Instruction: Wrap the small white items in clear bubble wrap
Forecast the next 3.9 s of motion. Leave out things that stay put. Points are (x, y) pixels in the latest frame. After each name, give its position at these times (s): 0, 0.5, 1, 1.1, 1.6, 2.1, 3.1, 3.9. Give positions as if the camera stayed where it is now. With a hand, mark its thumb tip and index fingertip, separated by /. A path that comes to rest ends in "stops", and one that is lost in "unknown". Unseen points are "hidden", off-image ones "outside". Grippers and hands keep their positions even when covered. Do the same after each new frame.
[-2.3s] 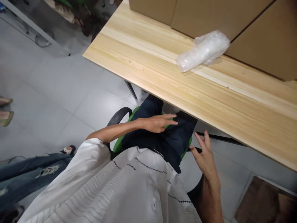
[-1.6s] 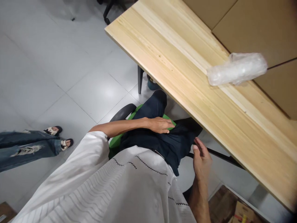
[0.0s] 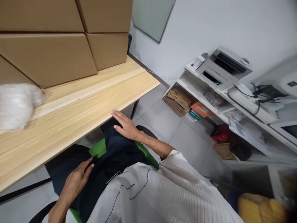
clear bubble wrap bundle with white items: (16, 104) (16, 104) (16, 104) (16, 104) (16, 104) (16, 104) (91, 102) (85, 104)
left hand: (92, 166)/(93, 160) (96, 158)/(96, 152) (93, 159)/(98, 149) (85, 159)/(96, 146) (93, 159)/(101, 150) (10, 127)/outside (92, 103)/(93, 95) (85, 104)/(86, 99)
right hand: (112, 126)/(108, 114) (125, 128)/(119, 124) (135, 117)/(120, 111) (141, 109)/(119, 107) (137, 110)/(119, 109) (122, 149)/(119, 148) (124, 149)/(123, 146) (106, 127)/(105, 124)

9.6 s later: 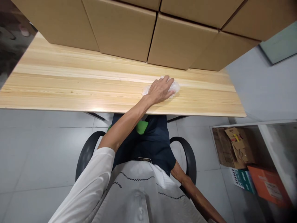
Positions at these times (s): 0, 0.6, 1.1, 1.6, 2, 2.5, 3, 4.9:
white paper tissue: hidden hidden (189, 161) (196, 144) (191, 142) (187, 140) (182, 141) (165, 130)
left hand: (173, 92)/(174, 82) (176, 92)/(174, 81) (194, 93)/(195, 75) (191, 144)/(197, 135) (186, 140)/(186, 139) (184, 137)/(175, 137) (182, 138)/(174, 138) (174, 125)/(168, 130)

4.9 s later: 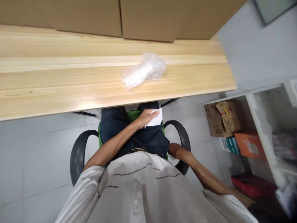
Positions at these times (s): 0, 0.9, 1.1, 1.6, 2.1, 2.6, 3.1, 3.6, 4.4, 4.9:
clear bubble wrap bundle with white items: (145, 71) (145, 71) (145, 71) (145, 71) (143, 70) (136, 70) (124, 77) (124, 78) (129, 84) (135, 87)
white paper tissue: (155, 118) (156, 113) (160, 115) (179, 108) (173, 95) (167, 82) (214, 74) (230, 74) (194, 51) (150, 42)
left hand: (162, 111)/(158, 116) (163, 105)/(161, 110) (165, 106)/(163, 110) (173, 112)/(170, 111) (157, 74)/(155, 60) (146, 71)/(144, 67) (140, 77)/(138, 70) (141, 81)/(139, 69) (140, 89)/(141, 80) (144, 92)/(146, 84)

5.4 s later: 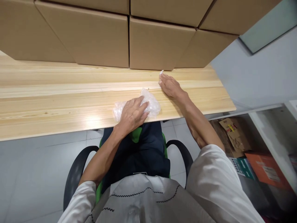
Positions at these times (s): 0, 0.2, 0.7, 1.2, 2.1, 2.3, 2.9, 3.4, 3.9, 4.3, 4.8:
white paper tissue: (161, 74) (143, 80) (154, 83) (151, 83) (134, 82) (138, 81) (137, 81) (122, 97) (104, 107) (100, 93) (99, 85)
left hand: (146, 112)/(148, 103) (144, 113)/(146, 105) (141, 114)/(143, 106) (142, 115)/(144, 108) (139, 97)/(142, 86) (143, 92)/(146, 83) (141, 90)/(140, 79) (128, 106)/(125, 96) (115, 120)/(108, 107) (107, 101)/(105, 92) (108, 98)/(105, 89)
right hand: (156, 81)/(156, 76) (146, 87)/(142, 82) (153, 93)/(149, 86) (151, 91)/(146, 85) (146, 99)/(138, 86) (145, 111)/(139, 98) (146, 111)/(143, 101) (148, 112)/(144, 101) (149, 113)/(146, 102) stops

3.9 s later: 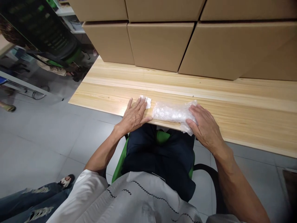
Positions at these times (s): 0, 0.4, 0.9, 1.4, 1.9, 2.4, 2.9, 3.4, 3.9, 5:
white paper tissue: (146, 102) (146, 90) (148, 83) (145, 78) (147, 85) (154, 82) (147, 73) (135, 71) (149, 85) (116, 91)
left hand: (150, 116)/(148, 103) (149, 98)/(149, 89) (150, 95)/(149, 87) (148, 85)/(149, 80) (148, 91)/(149, 87) (151, 87)/(151, 82) (150, 79)/(150, 77) (140, 76)/(140, 76) (150, 91)/(151, 88) (119, 96)/(121, 93)
right hand: (187, 120)/(186, 108) (187, 120)/(186, 107) (188, 120)/(188, 108) (190, 121)/(190, 110) (190, 122)/(190, 109) (190, 121)/(191, 109) (190, 122)/(191, 110) stops

